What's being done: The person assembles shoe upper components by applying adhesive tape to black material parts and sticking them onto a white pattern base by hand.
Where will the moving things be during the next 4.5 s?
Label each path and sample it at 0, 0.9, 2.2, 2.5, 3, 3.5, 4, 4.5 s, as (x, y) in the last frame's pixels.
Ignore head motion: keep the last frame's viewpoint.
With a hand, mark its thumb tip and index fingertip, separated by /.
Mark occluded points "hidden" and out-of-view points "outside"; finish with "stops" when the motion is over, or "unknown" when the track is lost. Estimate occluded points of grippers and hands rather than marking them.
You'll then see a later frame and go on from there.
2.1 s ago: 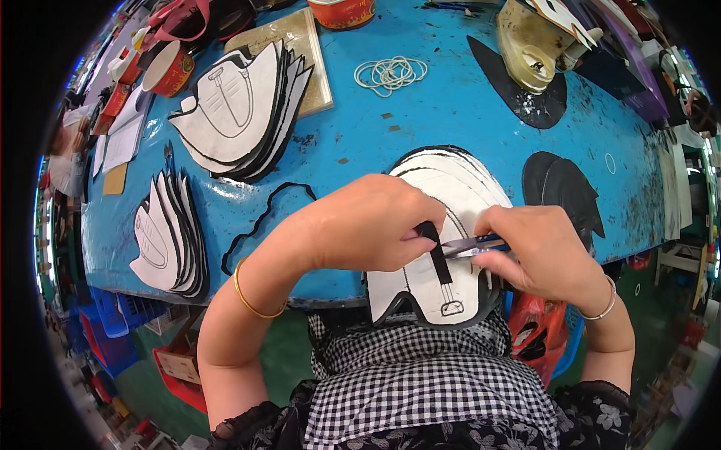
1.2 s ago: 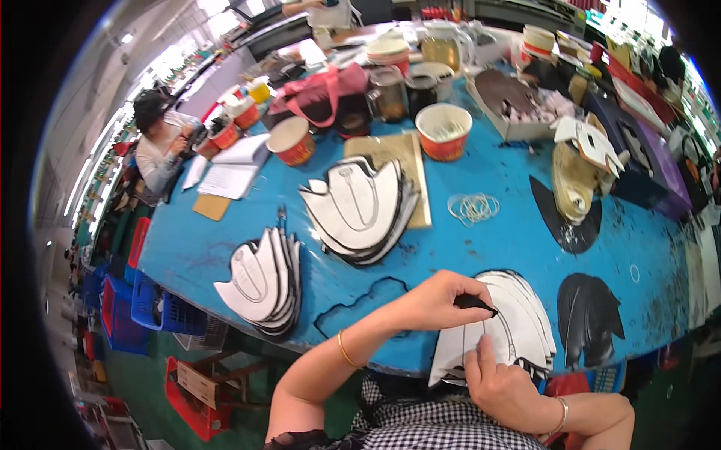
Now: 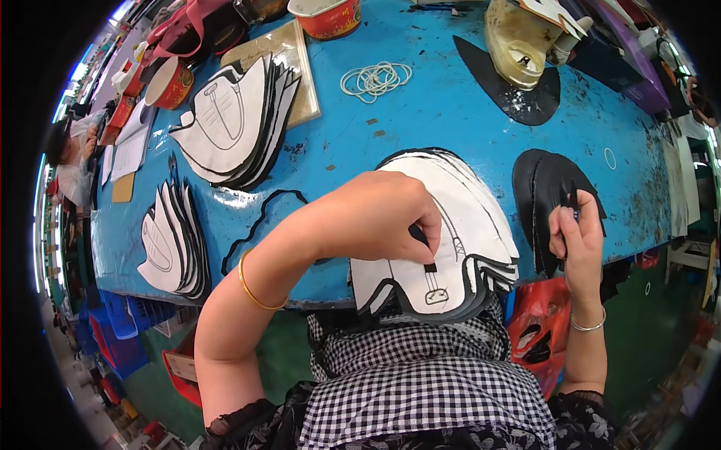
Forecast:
blue-handled thread snips: (571, 202) (453, 260) hidden hidden hidden hidden (428, 231) (598, 221)
long black tape strip: (268, 202) (266, 202) (256, 227) (254, 223) (260, 223) (259, 219) (253, 233) (251, 227)
black shoe upper with white backing: (428, 242) (428, 242) (428, 242) (428, 242) (428, 242) (428, 242) (419, 247) (562, 202)
left hand: (423, 255)/(423, 249) (415, 233)/(412, 218) (419, 219)/(424, 216) (419, 207)/(420, 207) (425, 206)/(426, 203) (423, 206)/(424, 205) (387, 184)/(388, 180) (343, 195)/(351, 189)
right hand: (568, 208)/(566, 195) (473, 260)/(463, 249) (415, 277)/(411, 255) (409, 270)/(402, 242) (438, 292)/(432, 270) (427, 284)/(420, 262) (449, 256)/(449, 228) (586, 216)/(583, 212)

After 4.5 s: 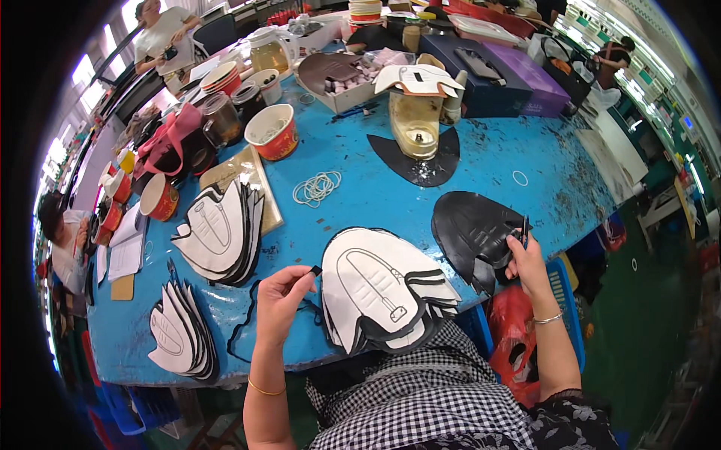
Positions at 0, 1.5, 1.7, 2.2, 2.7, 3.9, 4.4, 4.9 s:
blue-handled thread snips: (525, 234) (405, 287) (402, 289) (388, 270) hidden hidden (546, 208) (408, 292)
long black tape strip: (250, 309) (254, 290) (254, 288) (256, 289) (248, 302) (243, 309) (254, 289) (254, 288)
black shoe upper with white backing: (479, 234) (430, 219) (430, 219) (430, 219) (430, 219) hidden hidden hidden
black shoe upper with white backing: (372, 283) (372, 283) (372, 283) (372, 283) (372, 283) (463, 221) (482, 231) (482, 231)
left hand: (311, 278)/(316, 273) (370, 291)/(359, 283) (363, 286)/(361, 281) (361, 287)/(358, 281) (359, 282)/(361, 275) (335, 262)/(336, 256) (368, 295)/(366, 289) (376, 296)/(373, 289)
right hand: (512, 235)/(510, 233) (419, 290)/(412, 281) (415, 284)/(410, 275) (392, 279)/(399, 260) (404, 308)/(388, 293) (498, 226)/(489, 217) (538, 214)/(533, 204) (422, 289)/(420, 281)

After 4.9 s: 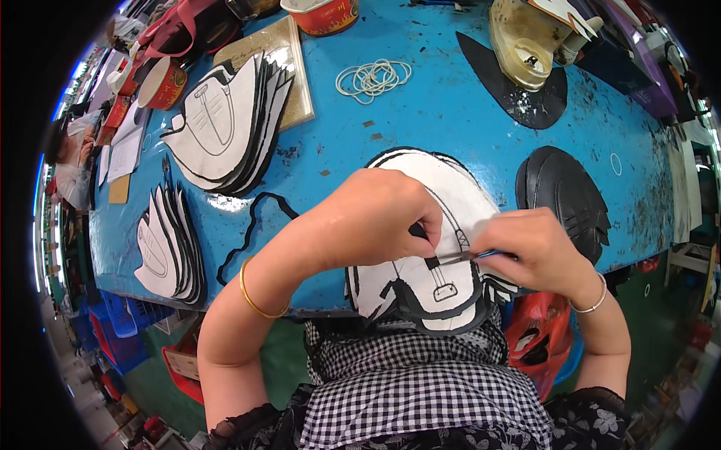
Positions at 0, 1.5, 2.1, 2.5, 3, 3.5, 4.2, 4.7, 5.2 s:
blue-handled thread snips: (467, 256) (445, 268) (565, 232) (611, 214) (580, 212) (452, 260) (440, 219) (389, 281) (623, 217)
long black tape strip: (255, 206) (243, 213) (236, 249) (235, 232) (252, 215) (252, 208) (258, 198) (255, 197) (253, 215)
black shoe upper with white backing: (426, 238) (426, 238) (412, 230) (566, 210) (544, 197) (544, 197) (544, 197) (544, 197) hidden
black shoe upper with white backing: hidden hidden hidden (424, 235) (424, 235) (424, 235) (424, 235) (424, 235) (563, 209)
left hand: (425, 250)/(423, 238) (398, 215)/(400, 205) (379, 204)/(385, 194) (392, 233)/(394, 223) (417, 244)/(419, 240) (413, 238)/(414, 227) (398, 218)/(404, 210) (407, 206)/(408, 197) (423, 257)/(422, 250)
right hand: (487, 258)/(489, 249) (454, 270)/(456, 245) (442, 233)/(448, 223) (604, 208)/(595, 200) (567, 218)/(569, 201) (473, 263)/(475, 252) (443, 233)/(456, 207) (430, 270)/(421, 240) (613, 211)/(604, 199)

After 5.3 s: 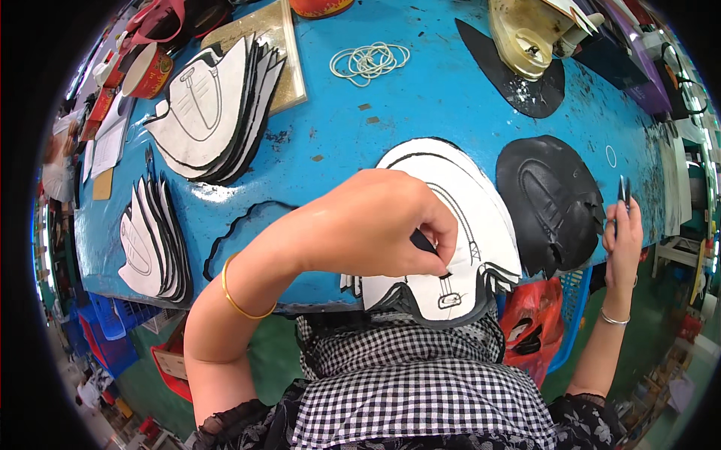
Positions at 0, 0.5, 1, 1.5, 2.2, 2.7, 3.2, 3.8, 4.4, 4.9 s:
blue-handled thread snips: (624, 197) (480, 274) (465, 255) (458, 243) (416, 292) (512, 250) (585, 210) (460, 255) (462, 251) (461, 211)
long black tape strip: (246, 215) (259, 221) (297, 185) (422, 217) (402, 179) (394, 181) (428, 228) (427, 230) (425, 213) (420, 203)
black shoe upper with white backing: (437, 238) (437, 238) (437, 238) (437, 238) (437, 238) (558, 200) (567, 189) stops
left hand: (431, 260)/(430, 256) (441, 255)/(437, 246) (429, 231)/(421, 220) (425, 236)/(425, 222) (427, 197)/(426, 192) (421, 205)/(417, 200) (427, 240)/(423, 235) (423, 247)/(425, 240) (422, 222)/(416, 205) (414, 210)/(410, 203)
right hand: (619, 205)/(614, 193) (494, 279)/(497, 267) (483, 259)/(484, 246) (467, 256)/(478, 231) (441, 290)/(445, 273) (595, 203)/(586, 189) (575, 220)/(576, 201) (482, 259)/(482, 246) (481, 252)/(479, 239) (470, 226)/(482, 200)

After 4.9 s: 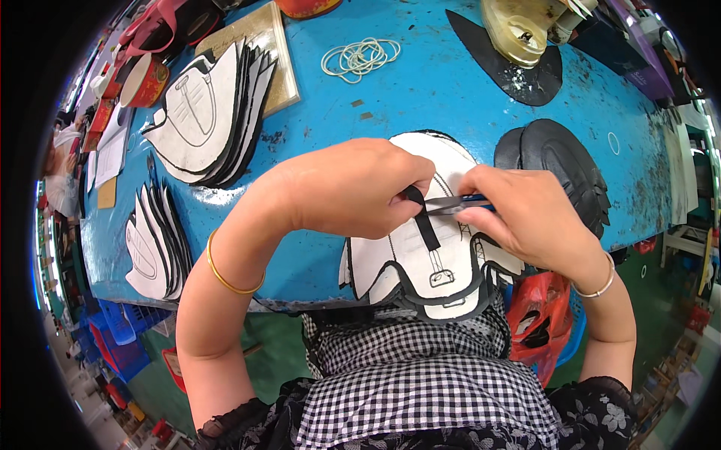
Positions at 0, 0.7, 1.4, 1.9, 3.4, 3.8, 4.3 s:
blue-handled thread snips: (456, 204) (391, 265) (629, 207) (467, 271) (412, 285) (623, 207) (524, 249)
long black tape strip: (413, 198) (405, 174) (273, 233) (449, 246) (304, 239) (303, 238) (430, 230)
black shoe upper with white backing: hidden hidden (446, 242) (446, 242) (446, 242) (571, 198) (556, 187)
left hand: (407, 206)/(404, 198) (411, 202)/(413, 190) (445, 256)/(442, 254) (443, 258)/(442, 247) (422, 175)/(434, 168) (422, 225)/(420, 216) (430, 243)/(434, 240)
right hand: (465, 219)/(477, 192) (428, 254)/(432, 230) (623, 211)/(617, 196) (488, 275)/(490, 266) (447, 273)/(447, 251) (614, 197)/(609, 183) (517, 246)/(521, 236)

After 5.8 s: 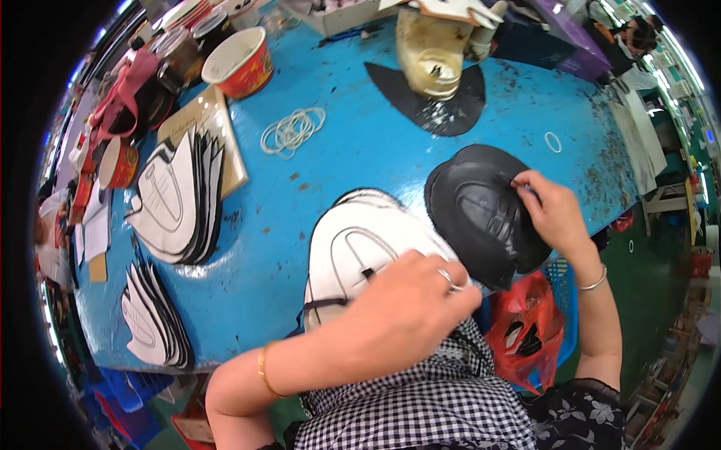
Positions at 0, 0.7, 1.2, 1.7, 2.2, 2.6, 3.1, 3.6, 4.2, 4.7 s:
blue-handled thread snips: (527, 189) (411, 195) (376, 283) (360, 302) (484, 211) (531, 216) (511, 217) (447, 231) (427, 292) (424, 294)
long black tape strip: (315, 306) (325, 315) (324, 338) (289, 347) (280, 330) (274, 306) (270, 316) (386, 277) (397, 275) (393, 272)
black shoe upper with white backing: (370, 268) (370, 268) (370, 268) (370, 268) (459, 197) (506, 217) (501, 201) (500, 195) stops
left hand: (448, 308)/(457, 298) (466, 291)/(470, 280) (459, 377)/(462, 371) (391, 387)/(393, 381) (213, 341)/(217, 337) (194, 302)/(190, 304) (253, 268)/(243, 266) (390, 293)/(385, 286) (396, 287)/(396, 284) (390, 276)/(382, 265)
right hand: (526, 187)/(524, 181) (439, 173)/(434, 166) (396, 270)/(381, 257) (385, 295)/(372, 262) (487, 193)/(477, 190) (520, 226)/(532, 196) (505, 229)/(514, 197) (443, 239)/(441, 237) (446, 296)/(443, 285) (445, 292)/(444, 286)

